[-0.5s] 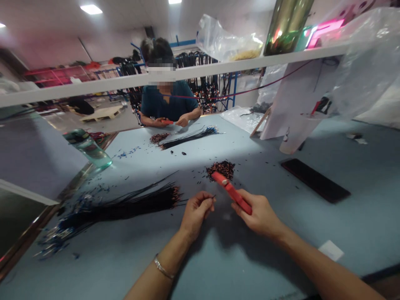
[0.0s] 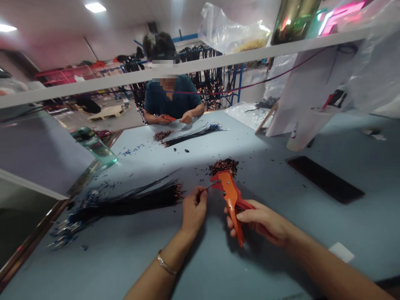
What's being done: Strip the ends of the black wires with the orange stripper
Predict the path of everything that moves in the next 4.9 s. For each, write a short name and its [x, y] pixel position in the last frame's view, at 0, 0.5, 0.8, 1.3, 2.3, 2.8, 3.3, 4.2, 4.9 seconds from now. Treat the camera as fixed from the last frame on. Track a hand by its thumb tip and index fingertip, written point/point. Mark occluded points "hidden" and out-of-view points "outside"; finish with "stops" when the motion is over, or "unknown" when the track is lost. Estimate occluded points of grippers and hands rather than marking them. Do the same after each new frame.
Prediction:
orange and red wire stripper: [233, 200] [232, 201] [233, 203] [234, 203] [235, 201] [240, 187] [223, 212] [225, 209] [228, 204]
thin black wire: [197, 198] [197, 199] [197, 199] [198, 199] [198, 199] [195, 197] [191, 207] [193, 208] [197, 208]
left hand: [197, 192]/[200, 194] [200, 192]/[202, 195] [200, 193]/[203, 195] [200, 193]/[202, 200] [199, 193]/[202, 196] [198, 191]/[198, 197] [206, 199]/[204, 199] [214, 208]/[213, 208] [213, 205]/[211, 210]
right hand: [228, 218]/[220, 214] [228, 220]/[220, 216] [226, 220]/[220, 217] [225, 216]/[224, 219] [221, 213]/[234, 225] [230, 206]/[228, 202] [226, 210]/[218, 198] [227, 210]/[221, 203] [230, 208]/[228, 208]

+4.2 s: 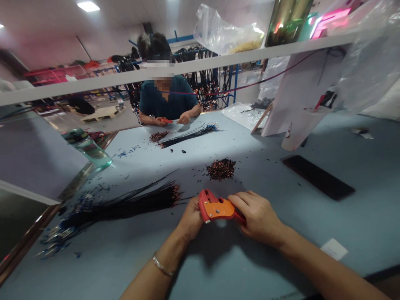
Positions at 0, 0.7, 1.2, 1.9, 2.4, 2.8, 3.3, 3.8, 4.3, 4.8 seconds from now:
orange and red wire stripper: [223, 209] [226, 205] [237, 189] [230, 202] [230, 206] [232, 206] stops
thin black wire: [191, 209] [194, 209] [196, 201] [194, 200] [196, 201] stops
left hand: [212, 209]/[211, 209] [210, 206]/[209, 211] [201, 195]/[202, 194] [194, 194]/[197, 199] [196, 198]/[199, 200] [195, 199]/[199, 203] [196, 197]/[197, 202] [197, 196]/[199, 203] [197, 197]/[200, 204] [197, 197]/[200, 206]
right hand: [225, 210]/[218, 204] [227, 208]/[225, 209] [227, 211]/[222, 206] [225, 222]/[219, 218] [225, 226]/[218, 223] [223, 223]/[224, 227] [224, 218]/[221, 221] [225, 222]/[222, 225] [225, 221]/[224, 224] [224, 222]/[227, 226]

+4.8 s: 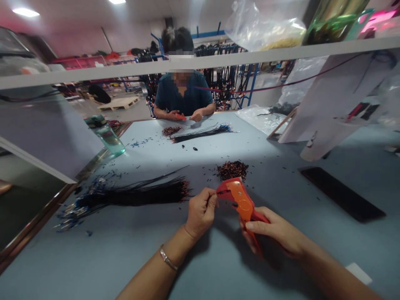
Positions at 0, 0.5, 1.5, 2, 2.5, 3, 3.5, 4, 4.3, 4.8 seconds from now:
orange and red wire stripper: [246, 208] [247, 207] [245, 206] [246, 206] [248, 197] [238, 208] [231, 215] [232, 211] [232, 213] [237, 204]
left hand: [207, 196]/[209, 206] [207, 196]/[210, 204] [207, 197]/[210, 204] [207, 197]/[209, 203] [206, 193]/[207, 199] [211, 195]/[212, 199] [216, 207]/[215, 204] [222, 210]/[220, 210] [222, 214]/[217, 216] [219, 204]/[217, 209]
right hand: [235, 226]/[236, 230] [236, 226]/[239, 232] [233, 223]/[243, 236] [231, 224]/[246, 234] [240, 213]/[235, 215] [239, 216]/[232, 200] [234, 215]/[226, 202] [236, 216]/[227, 200] [232, 213]/[227, 206] [236, 214]/[230, 209]

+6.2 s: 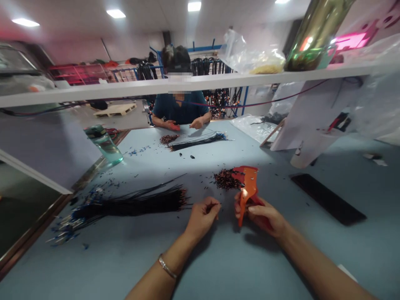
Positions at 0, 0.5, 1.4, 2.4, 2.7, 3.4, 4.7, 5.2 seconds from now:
orange and red wire stripper: [249, 189] [249, 189] [251, 183] [250, 185] [251, 185] [254, 184] [243, 204] [241, 208]
thin black wire: [207, 210] [210, 209] [208, 214] [150, 197] [153, 190] hidden hidden hidden
thin black wire: hidden hidden hidden hidden hidden [203, 210] [194, 207] [197, 209]
left hand: [213, 205]/[213, 211] [215, 208]/[214, 213] [215, 214]/[219, 218] [152, 187]/[158, 182] [148, 184]/[150, 185] [205, 206]/[210, 204] [198, 199]/[203, 196] [200, 202]/[204, 201]
right hand: [242, 211]/[231, 200] [239, 207]/[229, 198] [239, 203]/[231, 193] [241, 199]/[233, 192] [240, 199]/[233, 192] [238, 199]/[232, 190] [241, 225]/[228, 219] [239, 231]/[228, 223]

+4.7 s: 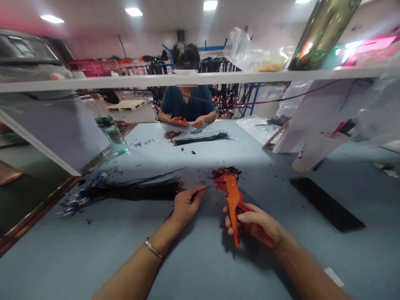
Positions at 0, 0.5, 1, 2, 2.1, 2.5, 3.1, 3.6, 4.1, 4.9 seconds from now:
orange and red wire stripper: [234, 199] [232, 202] [230, 204] [232, 200] [233, 200] [229, 205] [228, 206] [229, 207] [230, 208] [233, 208]
left hand: [193, 192]/[197, 190] [194, 194]/[198, 195] [193, 196]/[194, 202] [191, 195]/[193, 196] [191, 194]/[193, 196] [191, 195]/[194, 196] [196, 196]/[199, 196] [196, 198]/[199, 201] stops
right hand: [230, 219]/[219, 212] [227, 224]/[217, 216] [225, 225]/[216, 217] [228, 220]/[218, 214] [227, 220]/[217, 213] [226, 226]/[214, 220] [225, 232]/[215, 222] [226, 234]/[215, 223] [225, 233]/[216, 226] [224, 229]/[223, 230]

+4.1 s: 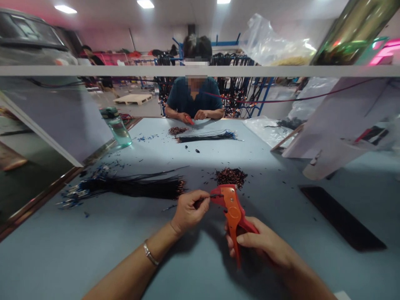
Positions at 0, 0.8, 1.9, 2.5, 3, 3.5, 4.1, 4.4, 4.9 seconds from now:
orange and red wire stripper: [234, 214] [238, 215] [239, 207] [237, 207] [224, 215] [225, 213] [226, 212] [226, 211] [245, 200]
thin black wire: [193, 203] [194, 204] [192, 201] [193, 202] [192, 210] [193, 210] [195, 211] [195, 211] [194, 208]
left hand: [199, 200]/[202, 203] [200, 202]/[204, 203] [198, 195]/[201, 198] [203, 197]/[203, 202] [216, 211]/[213, 210] [218, 212]/[217, 212] [219, 214]/[218, 214] [216, 209]/[217, 212] [206, 199]/[207, 202]
right hand: [228, 241]/[218, 232] [227, 238]/[225, 237] [225, 223]/[227, 228] [233, 220]/[227, 206] [230, 220]/[221, 202] [230, 220]/[223, 208] [229, 217]/[224, 215] [229, 218]/[227, 220] [231, 220]/[224, 213]

